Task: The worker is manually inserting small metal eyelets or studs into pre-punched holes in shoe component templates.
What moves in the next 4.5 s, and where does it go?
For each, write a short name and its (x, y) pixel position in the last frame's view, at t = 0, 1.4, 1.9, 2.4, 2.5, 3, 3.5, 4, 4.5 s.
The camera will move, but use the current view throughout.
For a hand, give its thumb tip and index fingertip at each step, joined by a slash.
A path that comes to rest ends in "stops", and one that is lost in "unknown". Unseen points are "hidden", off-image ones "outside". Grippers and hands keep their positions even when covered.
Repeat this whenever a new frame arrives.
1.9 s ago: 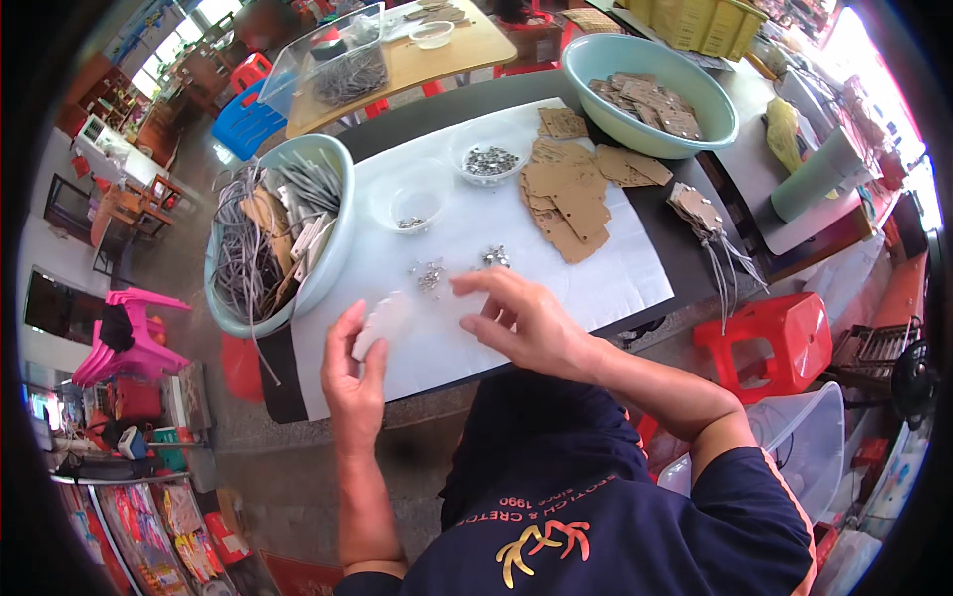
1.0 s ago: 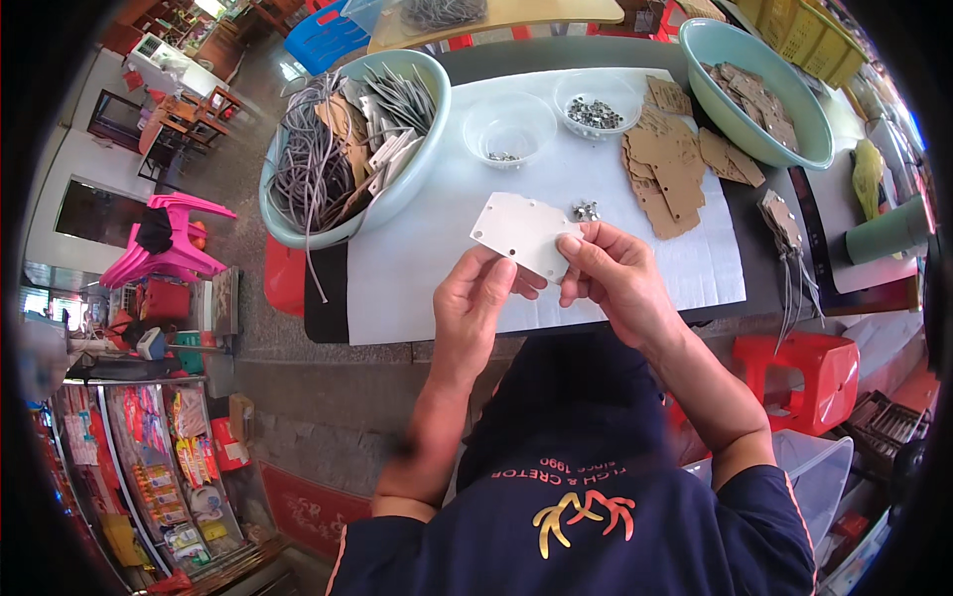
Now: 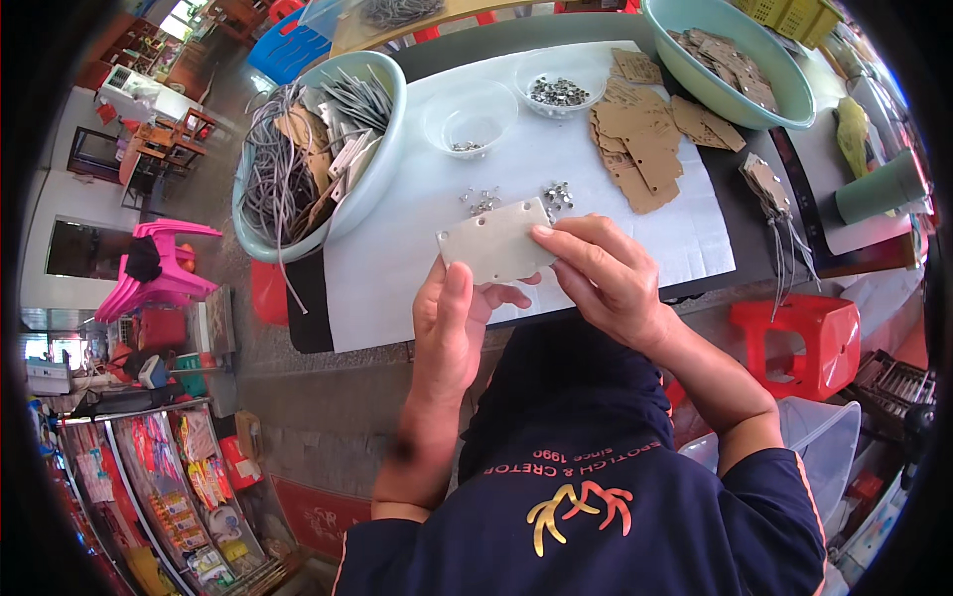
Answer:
white tag with punched holes: (496, 243) (521, 253) (527, 240) (523, 240) (525, 239) (533, 255) (534, 261) (531, 263) (553, 315)
brown printed cardboard tag: (654, 158) (647, 187) (542, 261) (538, 275) (541, 275) (540, 270) (538, 270) (535, 270) (553, 310)
left hand: (452, 262)/(493, 222) (484, 248)/(514, 229) (500, 253)/(536, 239) (490, 254)/(527, 232) (492, 253)/(529, 233) (497, 256)/(535, 236) (516, 263)/(537, 237) (512, 263)/(536, 237) (540, 292)/(561, 295)
right hand: (560, 259)/(541, 228) (658, 158)/(645, 161) (543, 301)/(531, 271) (589, 254)/(590, 248) (589, 254)/(591, 258) (584, 249)/(594, 258) (583, 247)/(591, 258) (581, 250)/(588, 260) (558, 276)/(551, 243)

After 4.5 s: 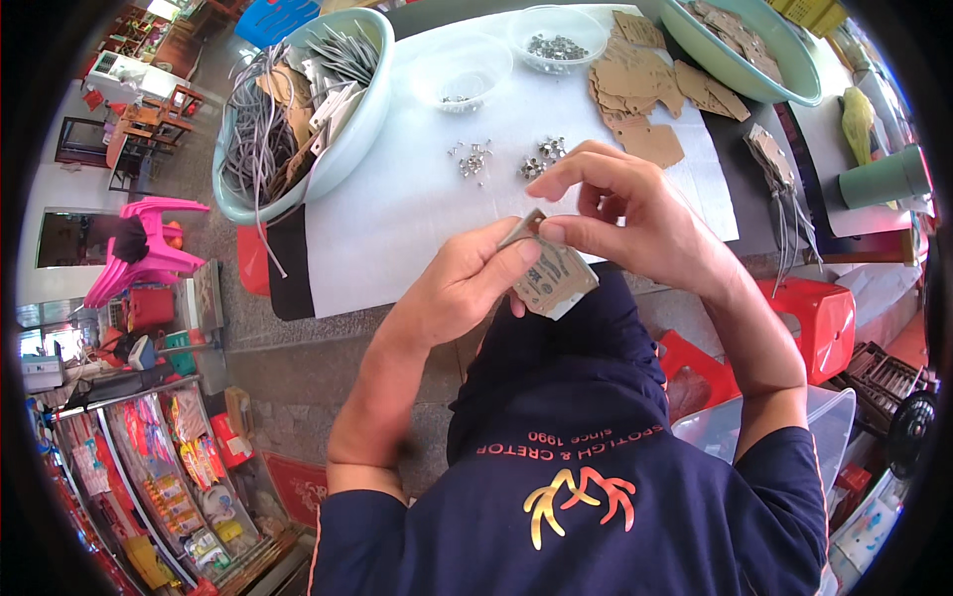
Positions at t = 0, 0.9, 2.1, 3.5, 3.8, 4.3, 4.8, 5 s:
white tag with punched holes: (548, 273) (483, 228) (512, 229) (491, 232) (472, 239) (421, 251) stops
brown printed cardboard tag: (548, 267) (521, 231) (558, 237) (524, 235) (512, 243) (468, 257) stops
left hand: (534, 247)/(556, 253) (475, 239)/(482, 223) (472, 219)/(513, 226) (474, 224)/(481, 199) (466, 238)/(468, 216) (430, 246)/(434, 218) (424, 246)/(423, 207) (424, 242)/(425, 204)
right hand: (554, 230)/(547, 194) (573, 198)/(559, 168) (584, 235)/(582, 185) (548, 237)/(542, 194) (534, 233)/(517, 211) (493, 246)/(481, 239) (487, 250)/(466, 225) (485, 249)/(469, 223)

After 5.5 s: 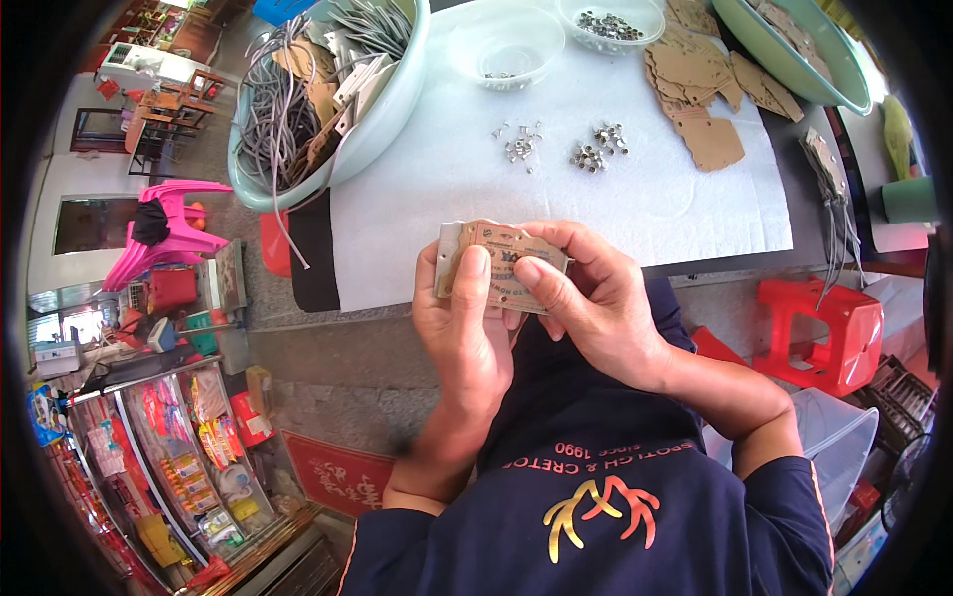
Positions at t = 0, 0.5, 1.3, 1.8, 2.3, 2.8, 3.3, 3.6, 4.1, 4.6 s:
white tag with punched holes: (453, 256) (417, 263) (427, 256) (447, 241) (469, 240) (504, 243) (512, 246) (504, 241) (506, 233) (512, 230)
brown printed cardboard tag: (509, 267) (470, 272) (482, 267) (504, 260) (526, 267) (551, 280) (559, 286) (554, 283) (552, 276) (557, 270)
small metal rivet post: hidden hidden hidden hidden (512, 198) (537, 218) hidden hidden hidden hidden
left hand: (468, 260)/(479, 229) (429, 252)/(434, 238) (447, 254)/(448, 229) (471, 246)/(469, 220) (497, 240)/(492, 220) (533, 253)/(519, 224) (546, 264)/(535, 235) (530, 246)/(521, 231) (533, 248)/(523, 228) (535, 237)/(526, 223)
right hand: (525, 267)/(514, 237) (557, 166)/(559, 158) (557, 201)/(565, 198) (542, 188)/(552, 184) (533, 194)/(534, 191) (550, 221)/(547, 226) (560, 229)/(557, 238) (555, 223)/(544, 235) (565, 235)/(549, 233) (566, 233)/(554, 221)

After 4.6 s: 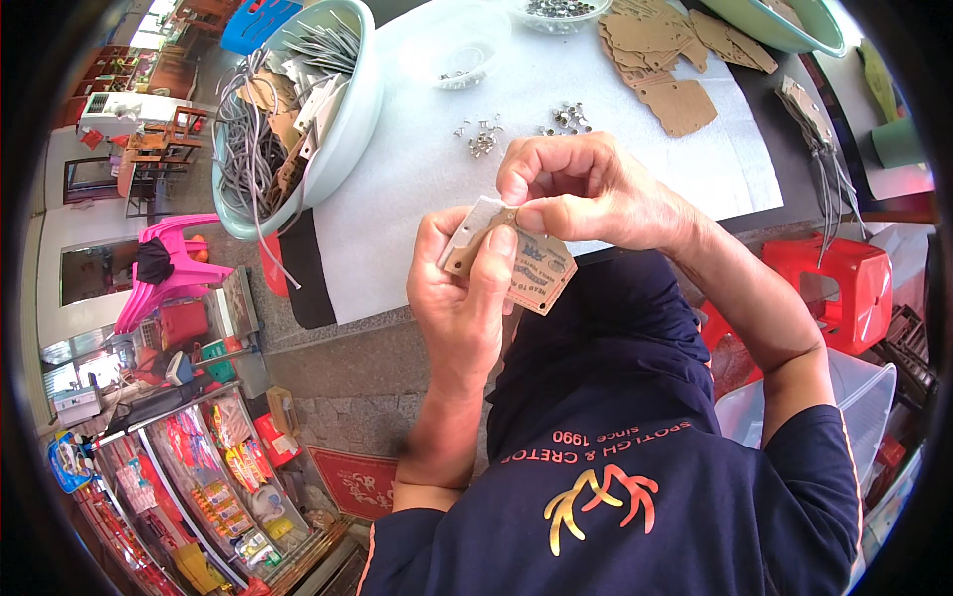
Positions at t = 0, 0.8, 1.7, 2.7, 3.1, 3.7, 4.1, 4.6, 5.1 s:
white tag with punched holes: (474, 228) (466, 215) (473, 207) (485, 212) (486, 211) (495, 213) (482, 211) (487, 209) (498, 209)
brown printed cardboard tag: (524, 261) (516, 251) (515, 235) (529, 246) (529, 246) (540, 252) (527, 238) (526, 223) (528, 212)
left hand: (496, 232)/(487, 218) (494, 227)/(459, 184) (442, 212)/(470, 200) (480, 216)/(480, 206) (477, 218)/(480, 209) (494, 221)/(487, 208) (466, 215)/(473, 201) (473, 219)/(482, 199) (462, 211)/(483, 194)
right hand: (528, 223)/(515, 212) (518, 209)/(502, 209) (515, 198)/(510, 199) (512, 206)/(507, 217) (513, 214)/(512, 215) (521, 226)/(514, 221) (511, 208)/(505, 205) (521, 202)/(514, 171) (539, 195)/(532, 168)

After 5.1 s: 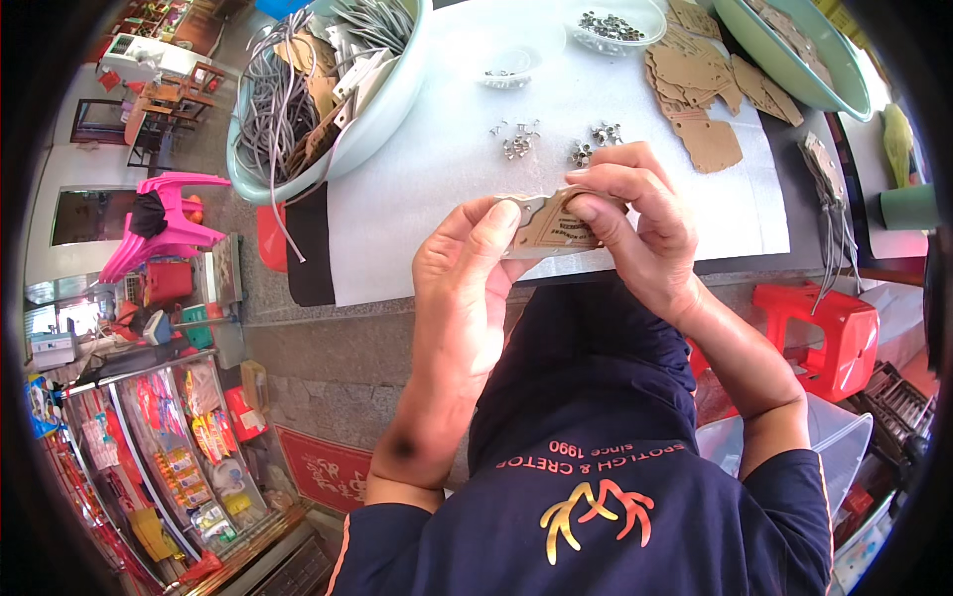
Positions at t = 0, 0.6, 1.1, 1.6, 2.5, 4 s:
white tag with punched holes: (533, 213) (543, 215) (543, 211) (508, 213) (476, 242) (487, 213)
brown printed cardboard tag: (563, 221) (558, 219) (558, 218) (549, 236) (513, 278) (519, 251)
left hand: (500, 208)/(520, 195) (502, 196)/(530, 192) (501, 196)/(529, 191) (522, 213)/(525, 192) (482, 255)/(504, 229) (513, 216)/(517, 203)
right hand: (574, 206)/(574, 179) (559, 203)/(580, 187) (554, 204)/(572, 189) (550, 207)/(544, 191) (522, 253)/(525, 248) (631, 163)/(638, 157)

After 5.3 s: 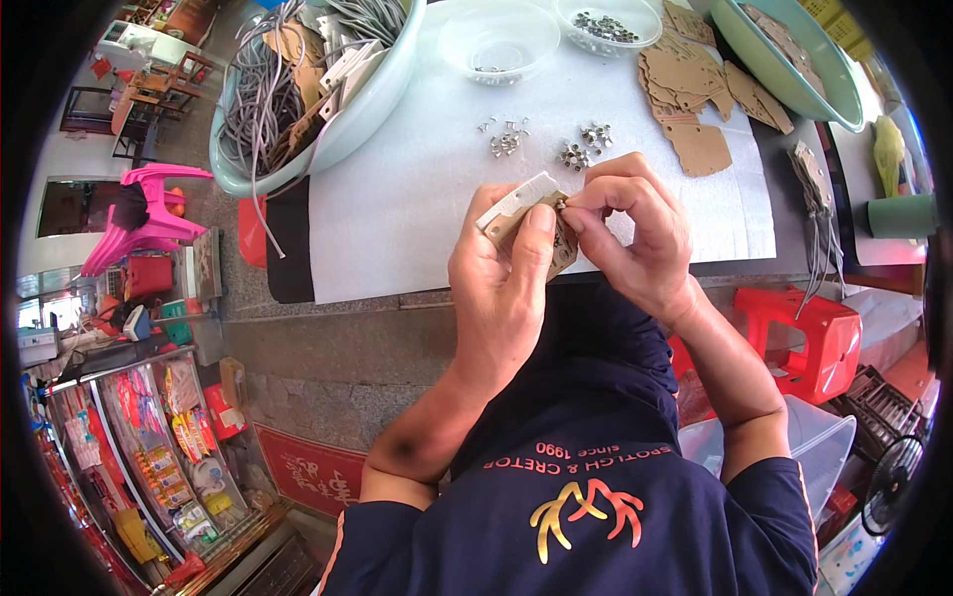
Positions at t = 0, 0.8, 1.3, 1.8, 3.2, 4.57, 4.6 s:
white tag with punched holes: (517, 203) (520, 205) (524, 208) (528, 209) (532, 227) (461, 190) (463, 190)
brown printed cardboard tag: (542, 235) (541, 234) (540, 235) (542, 235) (542, 246) (502, 231) (503, 231)
small metal rivet cap: (560, 204) (560, 206) (564, 207) (568, 209) hidden (501, 181) (501, 181)
left hand: (540, 207)/(548, 197) (547, 214)/(545, 199) (549, 217)/(546, 203) (552, 220)/(550, 202) (557, 236)/(541, 216) (479, 201)/(482, 181) (481, 205)/(484, 182)

